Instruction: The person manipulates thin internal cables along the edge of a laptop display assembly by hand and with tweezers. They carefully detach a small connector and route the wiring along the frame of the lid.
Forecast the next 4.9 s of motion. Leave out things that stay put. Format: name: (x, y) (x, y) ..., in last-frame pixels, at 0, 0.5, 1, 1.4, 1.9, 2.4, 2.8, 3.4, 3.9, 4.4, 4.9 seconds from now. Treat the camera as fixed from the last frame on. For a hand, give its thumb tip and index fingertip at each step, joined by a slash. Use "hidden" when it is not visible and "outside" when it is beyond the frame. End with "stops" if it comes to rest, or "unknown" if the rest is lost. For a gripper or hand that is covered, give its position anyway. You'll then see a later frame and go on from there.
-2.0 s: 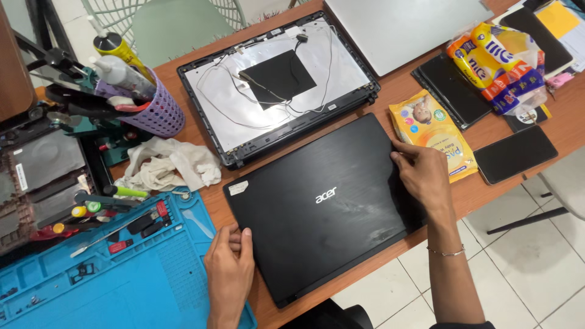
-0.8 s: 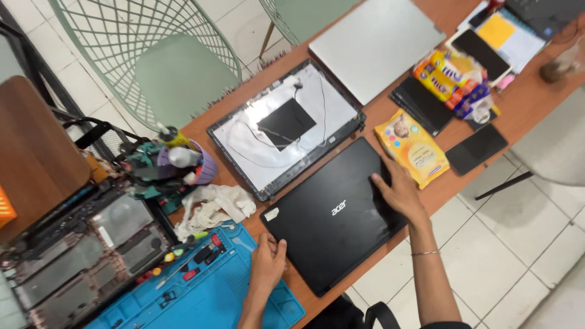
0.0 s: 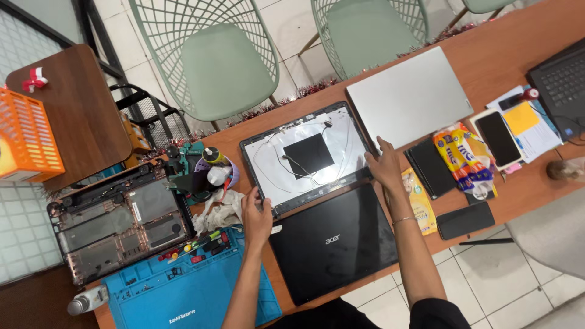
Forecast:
laptop lid cover with silver foil lining: (307, 159) (309, 165) (311, 183) (313, 204) (315, 255) (297, 278) (284, 283) (257, 297) (230, 312) (223, 307) (224, 307)
left hand: (268, 199)/(256, 187) (266, 200)/(256, 195) (267, 218)/(260, 218) (267, 241)/(259, 241) (267, 292)/(259, 290) (247, 311)/(241, 306) (236, 312)/(229, 305) (209, 319)/(205, 312) outside outside outside
right hand: (367, 152)/(379, 136) (365, 156)/(370, 147) (370, 169)/(374, 160) (373, 191)/(376, 180) (374, 244)/(377, 233) (355, 272)/(360, 263) (342, 281)/(346, 274) (309, 297)/(315, 294) (284, 302)/(289, 295) (280, 296)/(283, 288) (243, 293)/(249, 287)

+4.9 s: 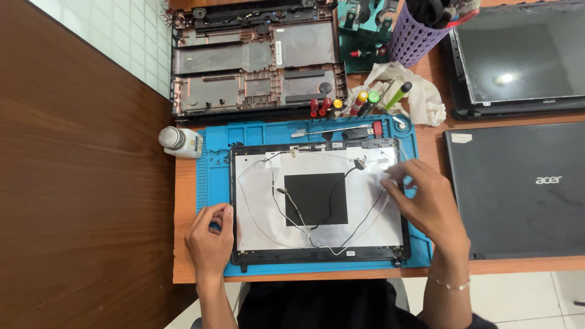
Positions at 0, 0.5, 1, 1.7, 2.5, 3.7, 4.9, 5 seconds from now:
thin gray antenna wire: (247, 203) (247, 207) (246, 203) (247, 199) (246, 190) (246, 181) stops
left hand: (229, 207)/(228, 206) (276, 169)/(270, 156) (279, 157)/(276, 156) (269, 155)/(268, 154) (250, 148)/(254, 146) (251, 140)/(250, 133) (253, 149)/(260, 142) (253, 150)/(259, 142)
right hand: (383, 182)/(392, 178) (336, 168)/(341, 162) (336, 163)/(340, 159) (328, 167)/(331, 156) (318, 168)/(320, 157) (298, 166)/(283, 148) (299, 166)/(279, 144) (299, 166)/(279, 145)

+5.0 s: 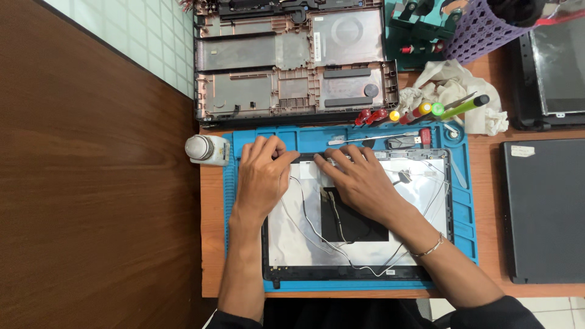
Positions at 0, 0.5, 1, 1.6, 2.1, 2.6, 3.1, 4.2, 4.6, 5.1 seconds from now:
left hand: (290, 161)/(297, 154) (287, 159)/(290, 153) (284, 161)/(290, 157) (282, 159)/(290, 154) (283, 161)/(290, 157) (290, 163)/(292, 157) (284, 165)/(293, 159) (286, 165)/(288, 164) (291, 158)/(292, 153) (294, 165)/(289, 160)
right hand: (339, 179)/(318, 156) (341, 179)/(316, 157) (341, 180)/(313, 157) (344, 171)/(336, 161) (344, 176)/(324, 159) (344, 180)/(322, 160) (343, 186)/(312, 160) (336, 190)/(306, 162) stops

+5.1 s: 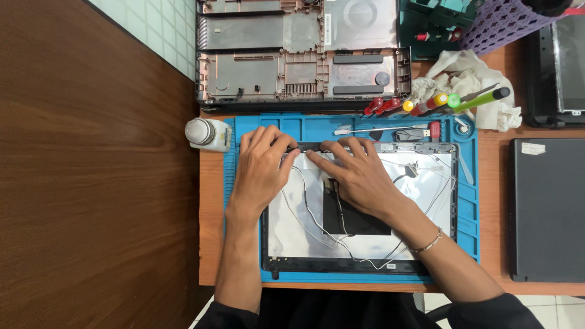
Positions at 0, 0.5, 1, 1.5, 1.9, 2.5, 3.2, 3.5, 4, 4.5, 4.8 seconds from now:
thin gray antenna wire: (283, 193) (283, 193) (280, 192) (280, 184) (282, 182) (272, 186) (279, 184) (277, 187) (278, 187) (277, 187) (282, 184)
left hand: (299, 153)/(293, 148) (298, 149)/(294, 145) (292, 150)/(295, 147) (282, 145)/(280, 142) (278, 143)/(280, 139) (269, 150)/(278, 145) (269, 144)/(277, 135) (267, 150)/(278, 139) (271, 150)/(282, 141) (270, 148)/(278, 138) (276, 143)/(283, 132)
right hand: (341, 177)/(308, 152) (340, 179)/(308, 151) (348, 174)/(319, 151) (345, 173)/(315, 149) (331, 174)/(306, 148) (327, 173)/(300, 146) (325, 177)/(298, 146) (325, 177)/(297, 146) (325, 175)/(293, 146) (342, 174)/(314, 156) (336, 172)/(310, 152)

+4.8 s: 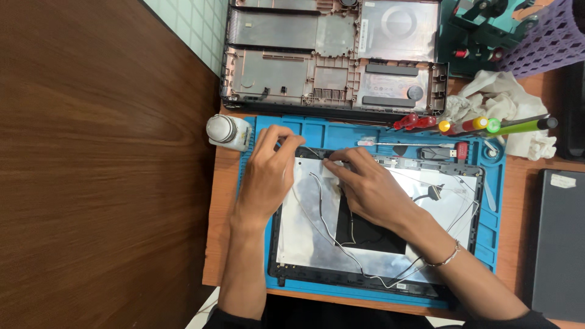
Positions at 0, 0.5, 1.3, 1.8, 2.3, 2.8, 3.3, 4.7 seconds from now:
thin gray antenna wire: (294, 193) (292, 201) (294, 202) (295, 204) (285, 200) (287, 200) stops
left hand: (293, 149)/(302, 139) (311, 154)/(309, 149) (308, 153)/(312, 147) (306, 157)/(313, 155) (292, 149)/(294, 144) (290, 151)/(294, 145) (293, 150)/(295, 148) (286, 154)/(299, 148)
right hand: (350, 186)/(325, 163) (350, 189)/(324, 165) (348, 190)/(324, 160) (344, 191)/(324, 158) (346, 186)/(323, 158) (338, 184)/(315, 153) (334, 183)/(311, 151) (335, 177)/(308, 150)

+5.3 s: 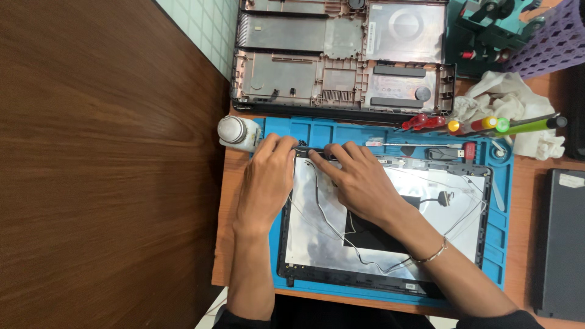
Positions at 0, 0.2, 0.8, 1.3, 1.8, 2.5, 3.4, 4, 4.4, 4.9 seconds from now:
thin gray antenna wire: (292, 199) (292, 199) (293, 204) (296, 211) (299, 213) (297, 216) (297, 211) (300, 218) (297, 216) (295, 210)
left hand: (294, 151)/(294, 143) (289, 152)/(288, 143) (288, 157)/(291, 153) (290, 172)/(290, 162) (288, 167)/(292, 159) (285, 172)/(290, 165) (288, 155)/(288, 155) (292, 170)/(294, 162) (295, 175)/(294, 166) (286, 178)/(295, 164)

